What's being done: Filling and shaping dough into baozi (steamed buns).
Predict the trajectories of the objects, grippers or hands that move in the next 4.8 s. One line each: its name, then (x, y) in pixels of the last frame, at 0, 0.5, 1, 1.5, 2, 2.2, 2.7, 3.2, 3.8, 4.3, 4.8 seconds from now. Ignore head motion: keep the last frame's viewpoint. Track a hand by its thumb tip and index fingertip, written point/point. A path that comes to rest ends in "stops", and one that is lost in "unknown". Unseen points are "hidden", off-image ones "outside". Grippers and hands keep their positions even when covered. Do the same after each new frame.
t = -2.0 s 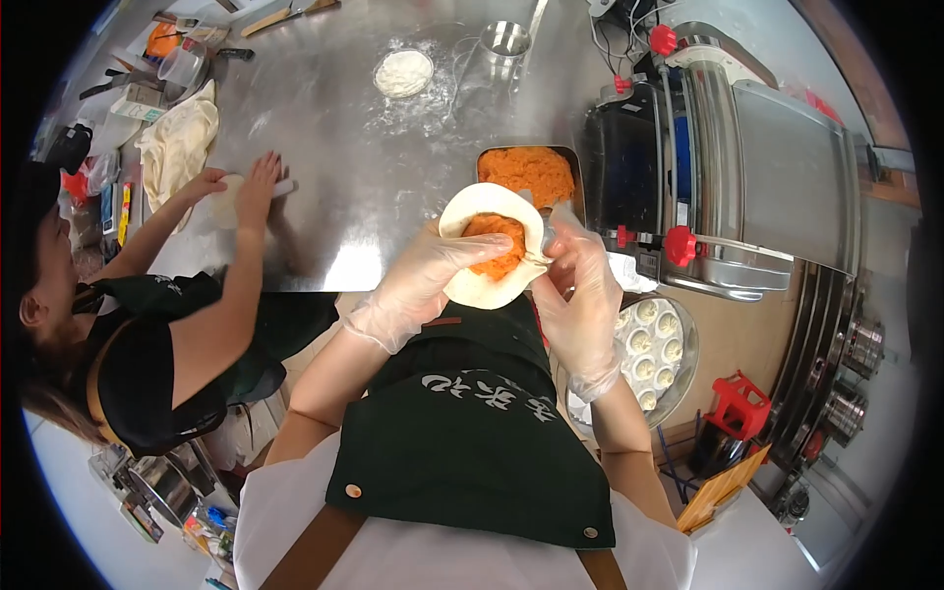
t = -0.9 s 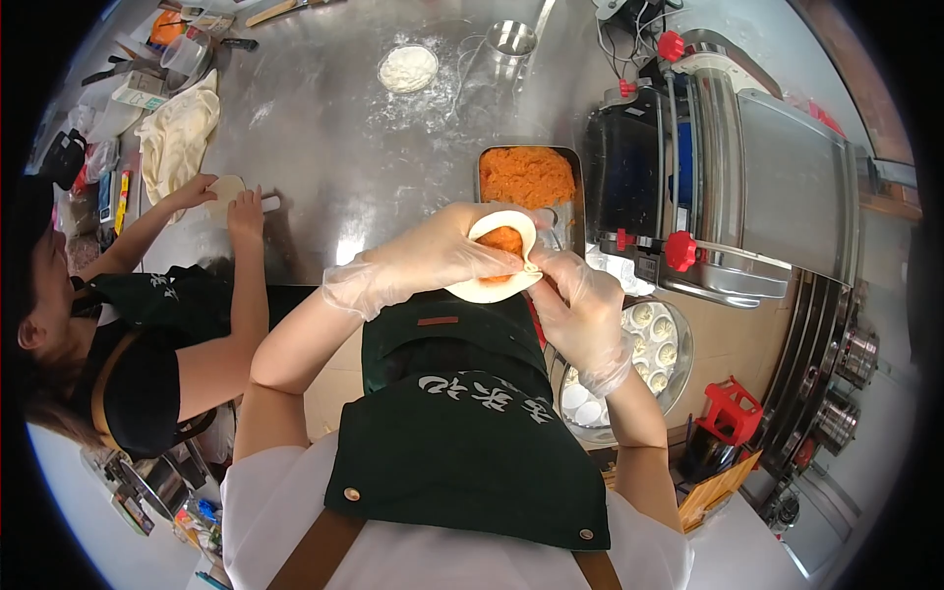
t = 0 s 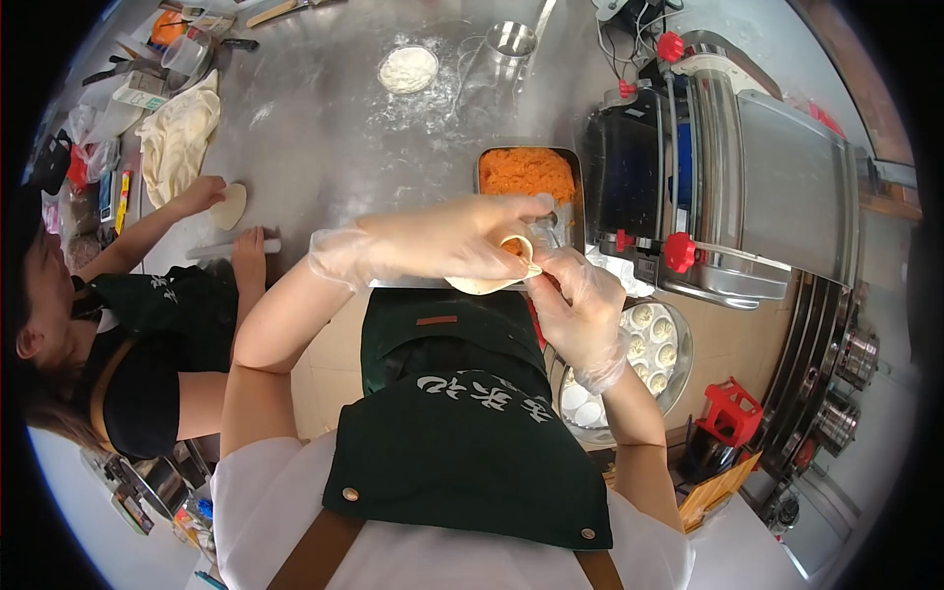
dough wrapper pleated into a bun: (499, 263) (493, 229) (496, 232) (506, 240) (510, 227) (513, 227) (526, 220) (527, 224) (533, 229) (580, 269) (613, 315)
left hand: (524, 264)/(543, 224) (506, 231)/(515, 191) (513, 227)/(532, 203) (519, 232)/(541, 213) (520, 219)/(533, 191) (520, 223)/(535, 194) (530, 223)/(538, 183) (530, 227)/(543, 181) (498, 175)/(549, 193) (612, 209)/(612, 253) (631, 236)/(654, 291)
right hand: (535, 271)/(536, 258) (520, 266)/(529, 252) (520, 260)/(528, 248) (519, 260)/(527, 248) (523, 253)/(531, 236) (527, 249)/(537, 227) (532, 244)/(540, 229) (533, 243)/(540, 219) (553, 244)/(568, 229) (595, 299)/(600, 285) (630, 330)/(644, 322)

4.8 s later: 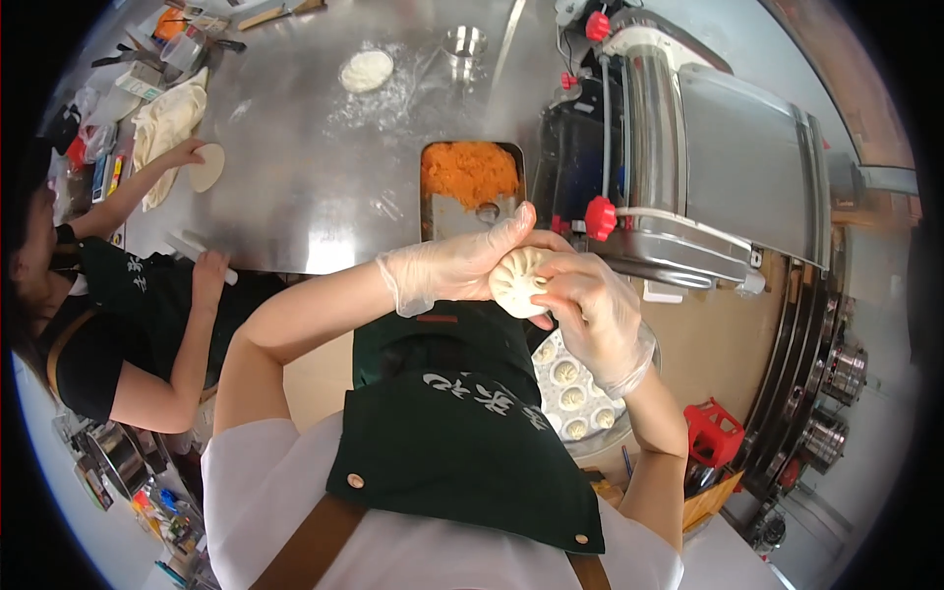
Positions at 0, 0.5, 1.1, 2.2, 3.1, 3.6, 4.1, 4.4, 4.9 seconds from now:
dough wrapper pleated into a bun: (521, 280) (508, 259) (392, 289) (365, 243) (365, 239) (365, 232) (359, 233) (359, 229) (352, 222)
left hand: (532, 191)/(579, 264) (457, 218)/(534, 221) (347, 260)/(430, 255) (344, 256)/(359, 210) (340, 257)/(362, 218) (336, 245)/(358, 207) (317, 244)/(349, 212) (324, 247)/(355, 216) (336, 245)/(361, 215)
right hand: (543, 300)/(550, 283) (507, 287)/(537, 254) (409, 315)/(417, 294) (370, 263)/(410, 226) (381, 257)/(401, 216) (384, 247)/(407, 216) (382, 247)/(407, 213) (390, 249)/(408, 212) (386, 251)/(401, 209)

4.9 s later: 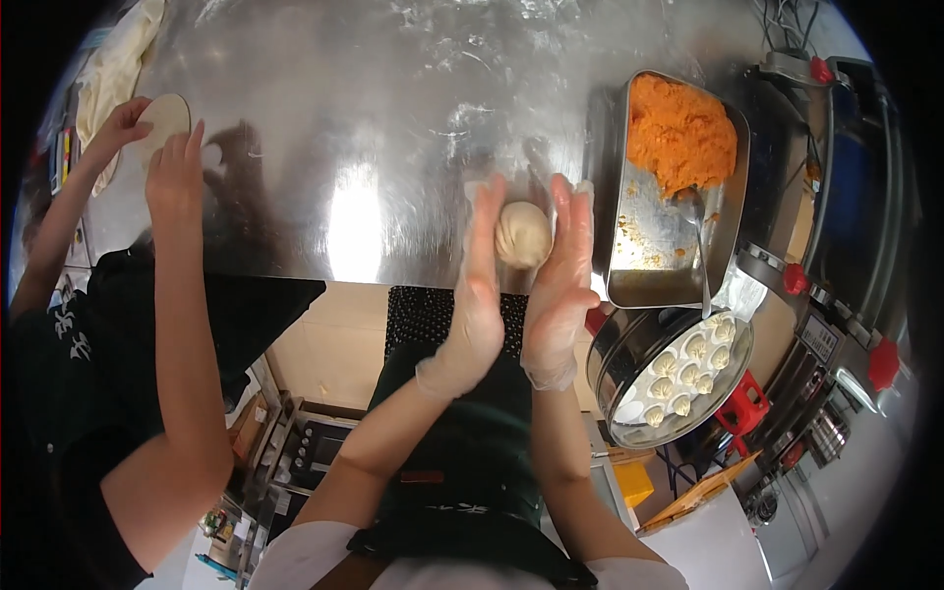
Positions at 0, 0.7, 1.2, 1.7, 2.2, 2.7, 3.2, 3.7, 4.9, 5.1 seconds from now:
dough wrapper pleated into a bun: (522, 235) (527, 238) (511, 230) (657, 417) (684, 455) (673, 437) (712, 478) (712, 478) hidden hidden
round dough wrapper: (165, 124) (165, 124) (165, 124) (165, 124) (165, 124) (165, 124) (165, 124) (165, 124) outside outside
left hand: (474, 279)/(483, 181) (475, 289)/(502, 186) (418, 286)/(427, 215) (569, 369)/(580, 333) (622, 419)/(607, 401) (616, 421)/(605, 409) (543, 436)/(535, 411) (534, 398)/(534, 356) (418, 223)/(438, 199) (370, 237)/(391, 214)
right hand: (605, 313)/(579, 186) (627, 296)/(597, 195) (518, 252)/(526, 187) (563, 386)/(600, 343) (632, 434)/(645, 430) (618, 415)/(632, 414) (608, 461)/(623, 448) (610, 409)/(633, 364) outside outside

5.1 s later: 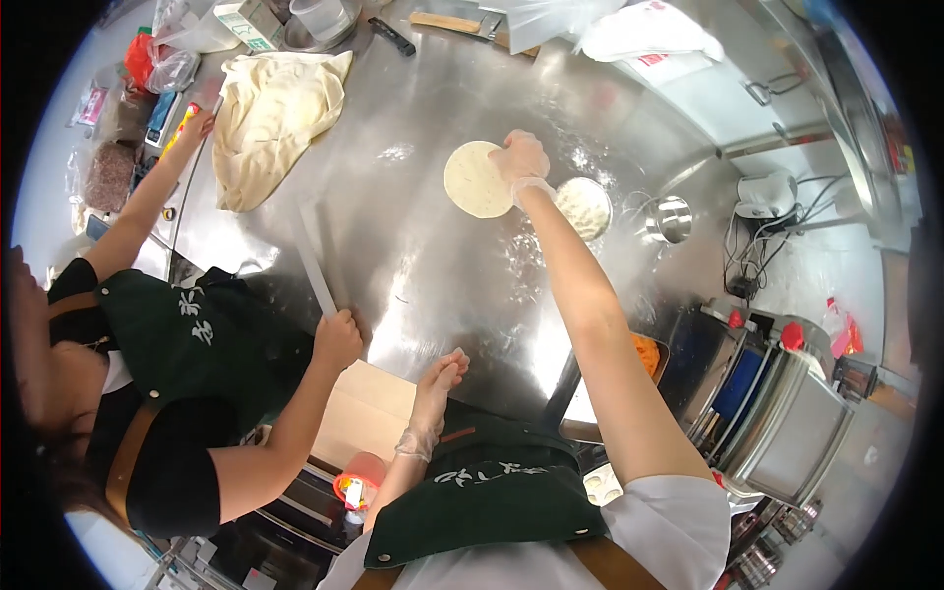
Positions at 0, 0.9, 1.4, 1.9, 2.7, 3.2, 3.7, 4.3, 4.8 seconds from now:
round dough wrapper: (479, 178) (473, 288) (505, 326) (523, 345) (525, 344) (522, 344) (526, 343) (532, 340) (617, 370)
metal spoon: hidden hidden (608, 393) (643, 384) (636, 369) (630, 379) (612, 381) (610, 373) (635, 393)
left hand: (455, 366)/(462, 354) (471, 255)/(509, 244) (539, 317)/(562, 311) (548, 338)/(570, 335) (548, 336)/(569, 335) (545, 336)/(567, 336) (552, 338)/(571, 335) (558, 335)/(577, 337) (663, 399)/(668, 395)
right hand: (496, 154)/(510, 148) (597, 384)/(604, 371) (608, 424)/(615, 413) (638, 400)/(658, 377) (630, 400)/(644, 374) (621, 399)/(624, 382) (607, 398)/(611, 379) (606, 391)/(606, 371) (617, 432)/(641, 411)

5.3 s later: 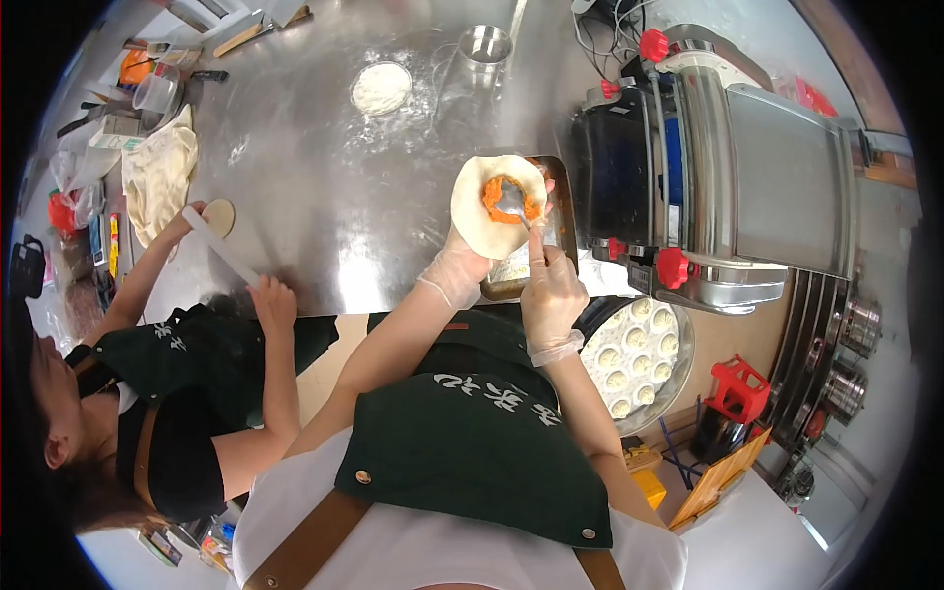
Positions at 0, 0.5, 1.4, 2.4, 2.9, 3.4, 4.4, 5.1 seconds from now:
round dough wrapper: (499, 205) (501, 204) (482, 199) (485, 209) (477, 205) (447, 245) (448, 246) (481, 209)
metal spoon: (521, 209) (517, 208) (540, 208) (522, 219) (535, 238) (546, 218) (537, 224) (528, 208)
left hand: (530, 187)/(540, 184) (497, 172)/(526, 166) (479, 170)/(512, 155) (487, 174)/(515, 173) (469, 167)/(491, 161) (441, 220)/(458, 212) (440, 216)/(460, 213) (485, 182)/(504, 176)
right hand: (545, 268)/(535, 229) (546, 270)/(534, 230) (549, 278)/(549, 239) (562, 281)/(542, 244) (554, 271)/(543, 234) (564, 257)/(559, 225) (540, 252)/(536, 235) (537, 258)/(535, 226)

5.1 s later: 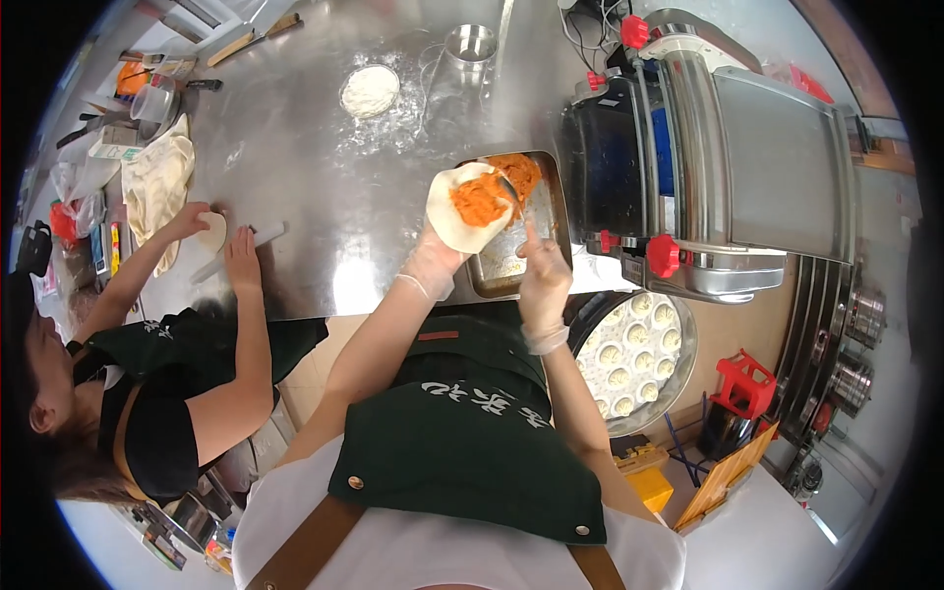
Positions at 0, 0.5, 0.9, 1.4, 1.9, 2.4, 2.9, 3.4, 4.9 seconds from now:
round dough wrapper: (470, 206) (475, 201) (472, 194) (474, 192) (471, 192) (447, 199) (450, 201) (436, 212) (451, 244)
metal spoon: (518, 204) (498, 216) (504, 204) (513, 199) (532, 197) (531, 231) hidden hidden hidden
left hand: (472, 179)/(492, 173) (460, 160)/(487, 153) (452, 159)/(484, 149) (478, 163)/(510, 161) (455, 153)/(487, 150) (426, 157)/(465, 148) (413, 166)/(469, 145) (402, 188)/(434, 160) (466, 248)/(465, 210)
right hand: (529, 254)/(525, 221) (534, 274)/(517, 233) (519, 271)/(521, 231) (548, 255)/(532, 222) (546, 254)/(537, 219) (527, 249)/(531, 226) (497, 239)/(497, 230) (491, 235)/(501, 220) (512, 264)/(496, 235)

